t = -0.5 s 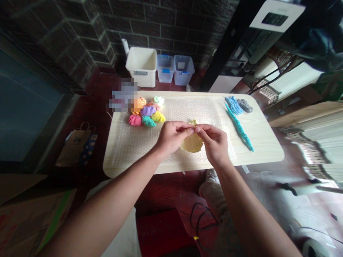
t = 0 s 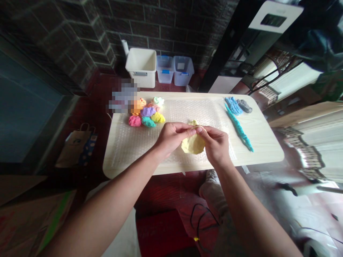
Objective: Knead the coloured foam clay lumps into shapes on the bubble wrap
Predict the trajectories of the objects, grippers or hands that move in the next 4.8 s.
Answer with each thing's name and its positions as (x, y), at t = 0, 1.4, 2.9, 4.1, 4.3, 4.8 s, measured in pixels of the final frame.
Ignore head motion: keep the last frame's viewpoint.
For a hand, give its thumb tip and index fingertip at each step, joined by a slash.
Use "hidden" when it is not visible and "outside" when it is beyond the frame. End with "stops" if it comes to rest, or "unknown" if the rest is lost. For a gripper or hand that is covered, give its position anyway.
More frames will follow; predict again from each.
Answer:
left hand: (201, 132)/(198, 128) (197, 129)/(195, 129) (196, 128)/(195, 129) (198, 130)/(194, 136) (196, 128)/(195, 129) (197, 129)/(193, 133)

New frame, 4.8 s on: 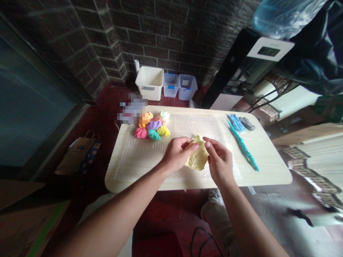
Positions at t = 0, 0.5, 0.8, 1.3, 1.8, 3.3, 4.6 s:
left hand: (202, 145)/(197, 149) (200, 143)/(200, 147) (197, 140)/(197, 146) (200, 144)/(197, 146) (197, 140)/(197, 144) (201, 146)/(197, 149) (199, 141)/(196, 142)
right hand: (205, 143)/(202, 140) (199, 147)/(198, 145) (199, 147)/(197, 147) (202, 145)/(202, 144) (204, 144)/(203, 146) (200, 146)/(198, 143) (207, 143)/(203, 144)

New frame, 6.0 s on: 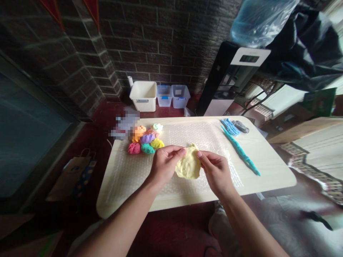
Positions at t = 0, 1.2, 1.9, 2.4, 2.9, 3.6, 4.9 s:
flattened pale yellow foam clay: (189, 163) (190, 159) (192, 159) (193, 164) (189, 162) (191, 160) (191, 157)
left hand: (188, 150)/(188, 151) (190, 150)/(191, 150) (190, 150)/(188, 150) (193, 155)/(191, 161) (189, 150)/(190, 154) (194, 155)/(191, 158) (192, 155)/(189, 158)
right hand: (197, 153)/(193, 153) (200, 151)/(195, 153) (201, 151)/(198, 154) (193, 158)/(192, 161) (197, 154)/(192, 156) (198, 155)/(194, 158) (198, 154)/(194, 154)

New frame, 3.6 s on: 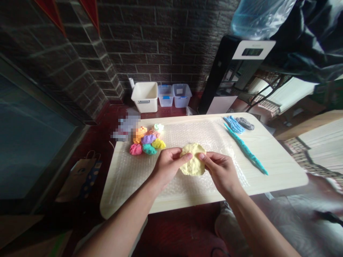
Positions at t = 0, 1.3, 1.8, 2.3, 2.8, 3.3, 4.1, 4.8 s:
flattened pale yellow foam clay: (193, 160) (193, 157) (193, 159) (192, 157) (191, 156) (192, 158) (194, 155) (192, 153)
left hand: (196, 155)/(193, 158) (194, 155)/(190, 158) (197, 158)/(193, 159) (191, 151)/(190, 157) (188, 148)/(188, 152) (194, 156)/(190, 161) (191, 150)/(189, 158) (189, 148)/(189, 154)
right hand: (199, 155)/(196, 158) (200, 154)/(196, 154) (195, 160)/(192, 157) (198, 155)/(194, 155) (200, 154)/(198, 155) (193, 160)/(190, 155) (198, 156)/(194, 157) (201, 151)/(197, 153)

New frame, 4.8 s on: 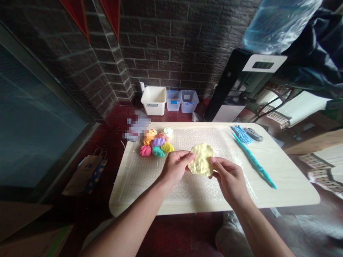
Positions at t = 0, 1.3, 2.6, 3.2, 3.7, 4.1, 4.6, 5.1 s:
left hand: (199, 154)/(199, 160) (199, 156)/(198, 161) (205, 164)/(202, 167) (198, 157)/(195, 164) (194, 153)/(194, 157) (201, 159)/(198, 162) (205, 166)/(201, 165) (200, 157)/(199, 163)
right hand: (211, 158)/(206, 160) (207, 162)/(204, 168) (200, 166)/(196, 165) (202, 164)/(199, 165) (205, 161)/(202, 166) (206, 161)/(203, 163) (199, 167)/(197, 169) (203, 165)/(201, 168)

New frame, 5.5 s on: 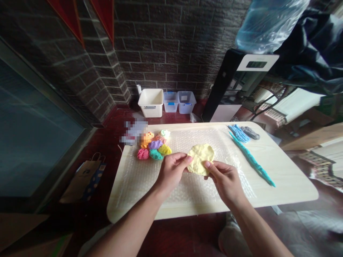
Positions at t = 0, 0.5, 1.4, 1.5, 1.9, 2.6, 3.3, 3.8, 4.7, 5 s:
flattened pale yellow foam clay: (201, 159) (201, 157) (202, 163) (203, 163) (201, 159) (197, 159) (201, 159) (201, 158) (182, 159) (189, 168)
left hand: (196, 156)/(196, 161) (199, 159)/(199, 163) (204, 166)/(202, 168) (201, 162)/(200, 167) (199, 159)/(197, 165) (203, 167)/(200, 168) (200, 166)/(196, 168) (202, 168)/(197, 171) (175, 146)/(186, 148) (183, 149)/(204, 160)
right hand: (204, 163)/(203, 171) (209, 159)/(206, 169) (198, 170)/(197, 170) (199, 169)/(198, 169) (202, 165)/(201, 170) (202, 167)/(199, 169) (198, 170)/(195, 172) (198, 170)/(195, 172) (183, 180)/(182, 170) (186, 178)/(191, 150)

